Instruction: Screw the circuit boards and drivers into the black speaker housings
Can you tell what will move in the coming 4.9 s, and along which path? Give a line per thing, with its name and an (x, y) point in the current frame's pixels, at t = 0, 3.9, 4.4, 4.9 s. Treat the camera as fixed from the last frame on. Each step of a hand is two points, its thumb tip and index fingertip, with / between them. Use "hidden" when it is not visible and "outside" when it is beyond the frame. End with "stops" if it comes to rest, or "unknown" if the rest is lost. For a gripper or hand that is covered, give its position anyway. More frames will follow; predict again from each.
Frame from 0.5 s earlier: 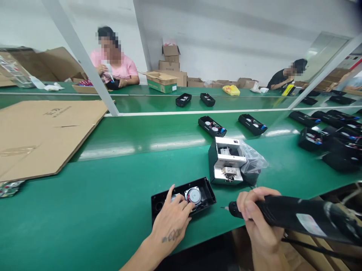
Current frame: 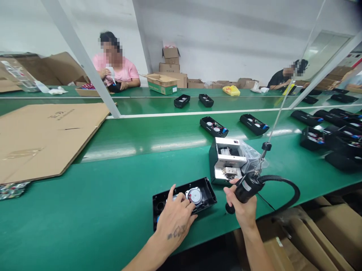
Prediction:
black electric screwdriver: (244, 191) (240, 169) stops
black speaker housing with two drivers: (184, 202) (160, 132) stops
left hand: (197, 212)/(192, 211) (166, 177)/(169, 173) stops

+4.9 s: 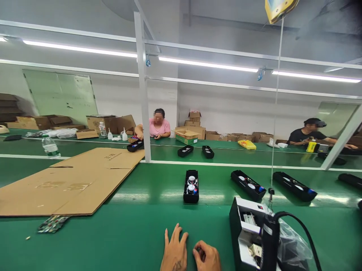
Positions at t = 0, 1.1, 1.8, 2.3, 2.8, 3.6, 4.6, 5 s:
black speaker housing with two drivers: hidden hidden (68, 265) (68, 265) outside outside outside outside
small green circuit board: hidden hidden (63, 239) (63, 239) outside outside outside outside
left hand: (180, 245)/(187, 236) (189, 249)/(195, 250) (199, 247)/(201, 239) (124, 267)/(131, 254) unknown
right hand: (193, 247)/(195, 254) (196, 249)/(195, 253) (192, 249)/(195, 255) (195, 253)/(197, 257) (188, 256)/(188, 258) outside (199, 268)/(202, 255) outside

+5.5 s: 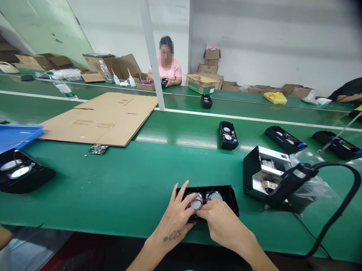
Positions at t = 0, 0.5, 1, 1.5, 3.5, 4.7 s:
black electric screwdriver: (290, 185) (290, 185) (290, 185) (290, 185) (327, 183) (240, 190)
black speaker housing with two drivers: (207, 202) (210, 200) (208, 199) (208, 198) (227, 195) (212, 196)
left hand: (191, 218)/(195, 214) (196, 217)/(198, 212) (198, 204)/(190, 198) (198, 203)/(189, 197) (203, 206)/(202, 203) (208, 208)/(207, 203)
right hand: (209, 219)/(197, 222) (205, 220)/(197, 215) (205, 201)/(199, 196) (203, 199)/(199, 197) (298, 172)/(303, 172) (214, 191)/(221, 187)

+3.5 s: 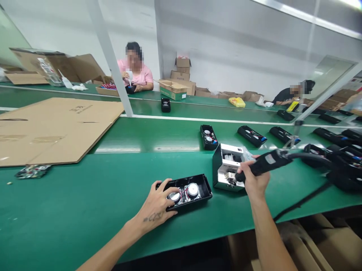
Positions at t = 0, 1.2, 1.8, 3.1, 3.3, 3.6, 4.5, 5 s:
black electric screwdriver: (261, 166) (198, 185) (205, 190) (194, 195) (192, 196) (247, 184) (253, 182) (258, 182)
left hand: (175, 210)/(173, 208) (179, 211)/(179, 206) (179, 212)/(181, 204) (179, 209)/(181, 203) (178, 206)/(183, 198) (179, 211)/(176, 208) stops
right hand: (243, 161)/(248, 160) (174, 192)/(181, 186) (175, 195)/(182, 190) unknown

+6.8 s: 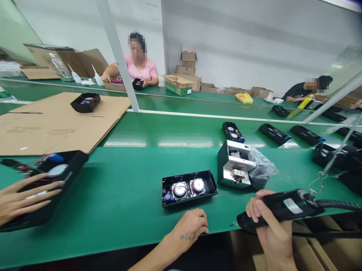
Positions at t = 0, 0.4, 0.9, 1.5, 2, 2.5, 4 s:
black electric screwdriver: (275, 210) (272, 209) (279, 220) (275, 217) (274, 217) (260, 193) (230, 185)
left hand: (210, 229)/(207, 237) (204, 220)/(203, 226) (205, 217)/(201, 222) (200, 212)/(197, 221) (204, 231)/(201, 209) (192, 199)/(195, 192) (193, 197)/(196, 195)
right hand: (258, 199)/(259, 195) (258, 201)/(257, 197) (276, 214)/(268, 201) (272, 213)/(263, 201) (273, 213)/(265, 202) (239, 186)/(241, 183) (209, 180)/(214, 182)

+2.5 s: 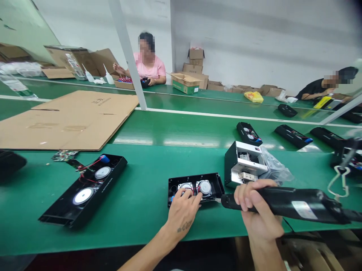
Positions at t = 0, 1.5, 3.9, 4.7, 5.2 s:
black electric screwdriver: (277, 202) (241, 190) (249, 171) stops
black speaker housing with two drivers: (196, 190) (194, 188) (181, 129) stops
black speaker housing with two drivers: (86, 191) (86, 191) (159, 191) (190, 209) (190, 207)
small green circuit board: (76, 165) (76, 165) (157, 171) (190, 231) (193, 203)
left hand: (199, 200)/(202, 194) (200, 199)/(203, 197) (153, 187)/(155, 178) (173, 236)/(182, 197) (172, 232)/(181, 196)
right hand: (253, 193)/(256, 190) (218, 183)/(224, 186) (194, 205)/(192, 193) (193, 192)/(182, 189) (192, 211)/(189, 209)

